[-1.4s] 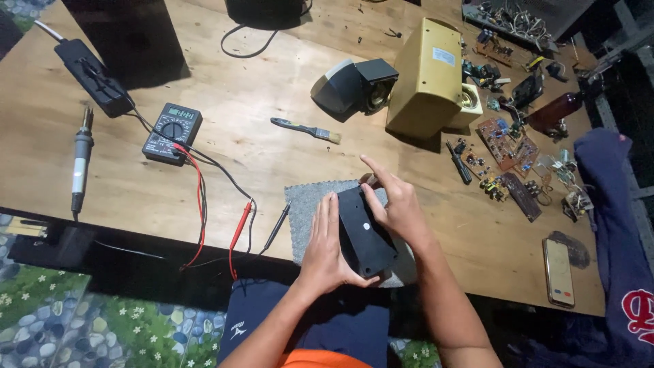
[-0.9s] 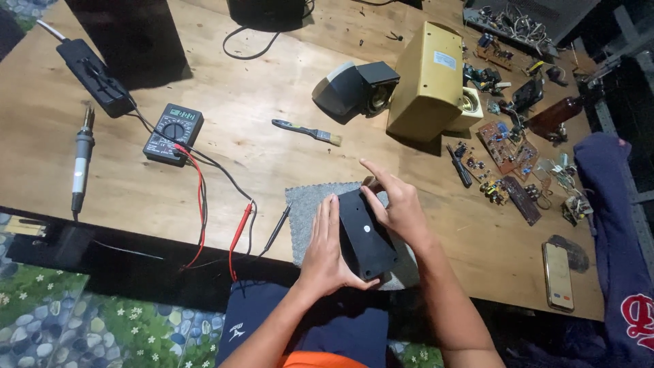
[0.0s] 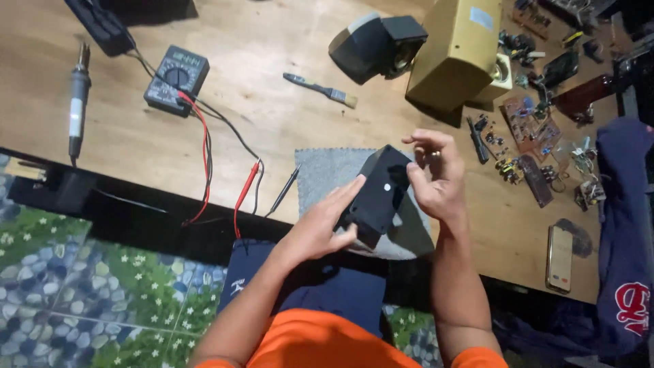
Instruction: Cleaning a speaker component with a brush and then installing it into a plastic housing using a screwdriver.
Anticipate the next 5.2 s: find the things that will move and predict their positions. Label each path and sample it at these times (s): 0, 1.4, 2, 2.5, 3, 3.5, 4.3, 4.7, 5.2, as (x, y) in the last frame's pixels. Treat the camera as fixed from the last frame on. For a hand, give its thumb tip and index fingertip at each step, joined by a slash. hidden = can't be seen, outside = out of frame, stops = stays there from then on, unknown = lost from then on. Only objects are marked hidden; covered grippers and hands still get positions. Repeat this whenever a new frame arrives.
black rectangular speaker housing: (380, 194) (368, 195) (364, 203) (373, 196) (378, 198) stops
small screwdriver: (431, 158) (455, 196) (452, 184) (410, 226) (417, 220) (435, 190) (417, 148) (409, 149) (410, 152)
left hand: (351, 232)/(365, 180) (360, 224)/(343, 152) (342, 232)/(357, 157) (349, 202)/(319, 128) (386, 264)/(368, 155) (376, 254)/(371, 151) (377, 247)/(362, 151) (377, 251)/(367, 148) (377, 252)/(367, 149)
right hand: (411, 161)/(415, 135) (451, 189)/(446, 173) (470, 172)/(466, 165) (384, 225)/(401, 220) (394, 225)/(403, 218) (426, 193)/(421, 193) (412, 139)/(443, 117) (400, 152)/(417, 123) (399, 151)/(418, 128)

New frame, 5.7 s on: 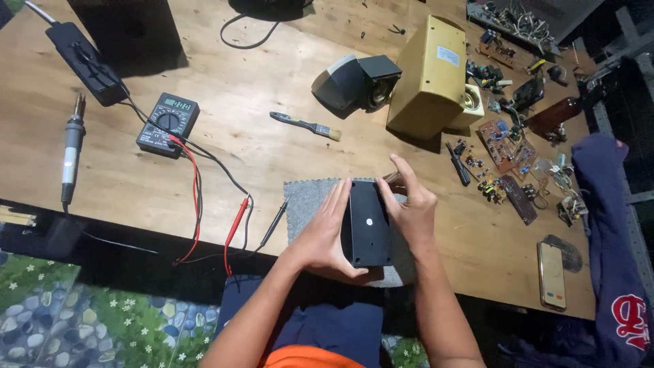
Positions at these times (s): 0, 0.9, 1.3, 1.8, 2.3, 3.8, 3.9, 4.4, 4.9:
right hand: (381, 180)/(394, 156) (381, 178)/(391, 156) (384, 178)/(392, 157) (378, 178)/(393, 155) (382, 179)/(394, 158) (378, 177)/(394, 173) (380, 178)/(392, 172) (383, 183)/(388, 175) (383, 183)/(388, 178)

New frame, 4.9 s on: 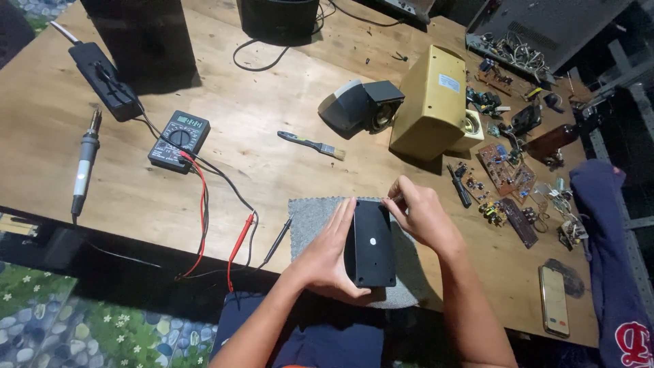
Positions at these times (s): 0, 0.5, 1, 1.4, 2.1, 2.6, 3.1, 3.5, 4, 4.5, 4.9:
left hand: (368, 303)/(354, 200) (374, 296)/(367, 205) (415, 322)/(398, 245) (391, 267)/(398, 248) (390, 275)/(397, 247) (383, 278)/(398, 246) (387, 275)/(399, 247) (384, 278)/(399, 247) (385, 283)/(398, 247) (389, 277)/(397, 247) (393, 272)/(397, 248)
right hand: (386, 204)/(391, 199) (384, 204)/(393, 200) (378, 202)/(393, 201) (382, 205)/(389, 201) (385, 205)/(393, 204) (387, 203)/(391, 202) (388, 204)/(392, 202) (387, 206)/(393, 202) (386, 205)/(391, 176) (391, 206)/(397, 177) (386, 205)/(398, 174)

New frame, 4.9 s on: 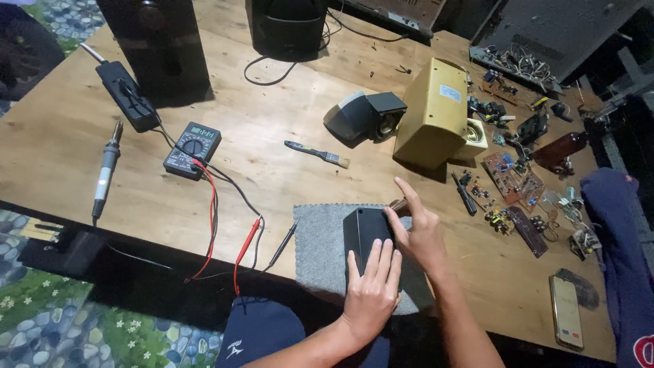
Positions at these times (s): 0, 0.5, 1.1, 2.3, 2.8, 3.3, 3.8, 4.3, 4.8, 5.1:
left hand: (393, 277)/(398, 253) (392, 278)/(398, 253) (389, 278)/(398, 253) (393, 276)/(397, 253) (393, 281)/(397, 254) (389, 280)/(397, 256) (390, 284)/(394, 256) (386, 283)/(394, 257) (391, 253)/(358, 199) (375, 212)/(360, 190)
right hand: (387, 211)/(398, 180) (387, 209)/(404, 178) (392, 207)/(401, 182) (389, 207)/(402, 178) (388, 209)/(395, 181) (392, 210)/(407, 189) (392, 208)/(405, 198) (393, 210)/(400, 190) stops

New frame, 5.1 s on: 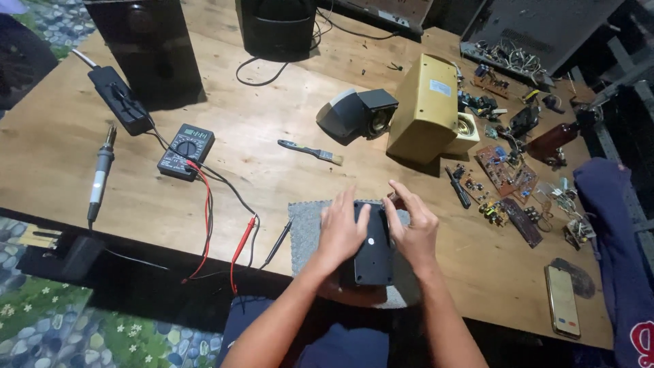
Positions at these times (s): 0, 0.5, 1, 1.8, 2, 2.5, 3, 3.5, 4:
left hand: (370, 206)/(355, 185) (381, 213)/(362, 209) (376, 210)/(362, 211) (376, 210)/(372, 204) stops

